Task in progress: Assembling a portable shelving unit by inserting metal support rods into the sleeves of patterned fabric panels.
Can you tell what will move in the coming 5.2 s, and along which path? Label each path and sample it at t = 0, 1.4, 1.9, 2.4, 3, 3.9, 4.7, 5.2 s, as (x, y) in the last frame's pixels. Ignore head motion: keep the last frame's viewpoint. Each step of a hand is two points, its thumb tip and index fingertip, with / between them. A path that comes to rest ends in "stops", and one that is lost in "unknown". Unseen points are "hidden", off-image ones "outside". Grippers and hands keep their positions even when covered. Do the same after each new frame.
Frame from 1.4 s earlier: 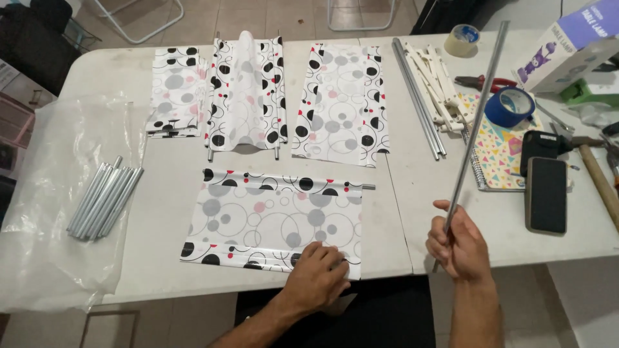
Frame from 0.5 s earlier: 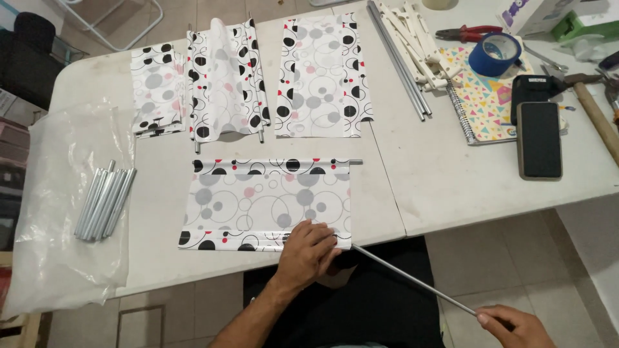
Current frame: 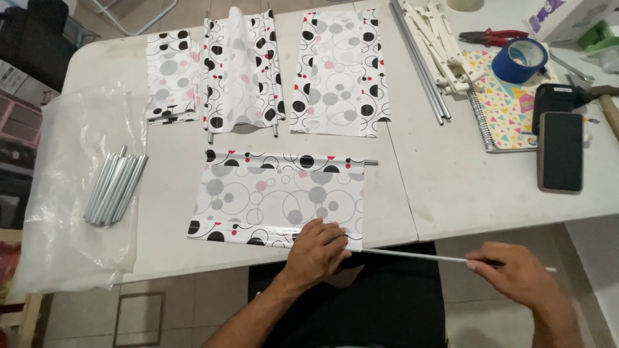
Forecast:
white fabric panel with circle pattern: (279, 200) (309, 196) (309, 213) (313, 207) (231, 64) (228, 73) stops
white fabric panel with circle pattern: (337, 73) (337, 73) (337, 73) (337, 73) (337, 73) (335, 76) (296, 193) (290, 202)
long silver metal rod: (450, 259) (311, 232) (283, 250) (270, 206) (171, 70) hidden hidden hidden
long silver metal rod: (291, 158) (291, 158) (293, 173) (291, 182) (243, 65) hidden hidden hidden
long silver metal rod: (419, 61) (419, 61) (419, 61) (419, 61) (419, 61) (412, 58) (412, 65) (422, 77)
long silver metal rod: hidden hidden hidden hidden hidden (415, 54) (418, 62) (430, 76)
left hand: (351, 252)/(346, 242) (359, 245)/(360, 243) (333, 275)/(336, 272) (278, 267)/(273, 250) (186, 133)/(170, 116) (304, 124)/(292, 106) (219, 211)/(223, 214) (195, 203)/(203, 210)
right hand: (469, 265)/(465, 263) (375, 254)/(388, 240) (380, 210)/(386, 189) (363, 248)/(361, 228) (286, 133)/(289, 123) (429, 114)/(435, 112) (435, 107)/(442, 117) (454, 122)/(453, 137)

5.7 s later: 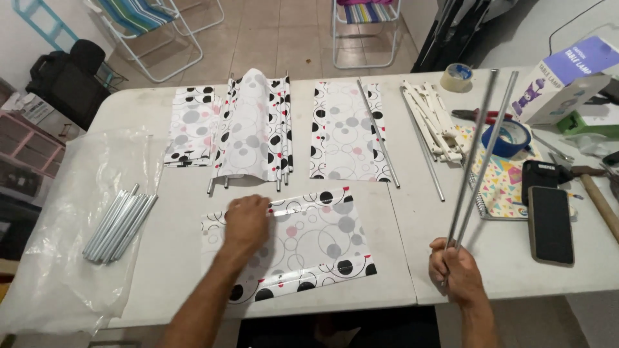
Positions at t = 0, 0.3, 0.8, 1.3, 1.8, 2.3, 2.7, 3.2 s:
white fabric panel with circle pattern: (288, 245) (288, 249) (252, 271) (255, 267) (254, 268) (250, 269) (265, 268) (262, 268)
long silver metal rod: (471, 169) (436, 187) (430, 210) (421, 304) (408, 304) (418, 271) (329, 243) (323, 236)
long silver metal rod: (485, 166) (451, 177) (440, 175) (421, 283) (408, 288) (380, 242) (316, 214) (370, 188)
left hand: (261, 217)/(269, 205) (349, 228)/(354, 203) (334, 260)/(335, 245) (333, 259)/(338, 246) (332, 259)/(339, 247) (332, 248)/(342, 246) (353, 246)/(351, 244) (345, 234)/(344, 233)
right hand: (452, 245)/(436, 248) (428, 255)/(422, 240) (439, 264)/(425, 253) outside outside (435, 285)/(438, 276) (370, 253)/(371, 244) (410, 243)/(409, 241)

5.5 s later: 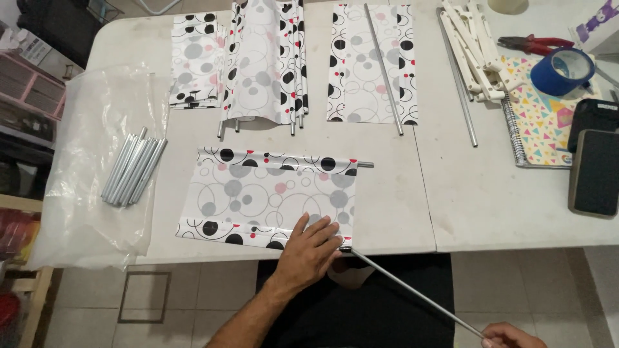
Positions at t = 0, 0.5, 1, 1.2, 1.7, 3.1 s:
white fabric panel with circle pattern: (271, 200) (272, 201) (280, 200) (295, 202) (298, 198) (286, 209)
long silver metal rod: (284, 159) (284, 159) (284, 159) (284, 159) (284, 159) (267, 173)
long silver metal rod: hidden (439, 270) (337, 250) (299, 244) (350, 250) (284, 248)
left hand: (340, 252)/(340, 240) (342, 256)/(340, 241) (347, 257)/(347, 242) (351, 260)/(354, 243) (346, 255)/(355, 244) (339, 254)/(354, 265)

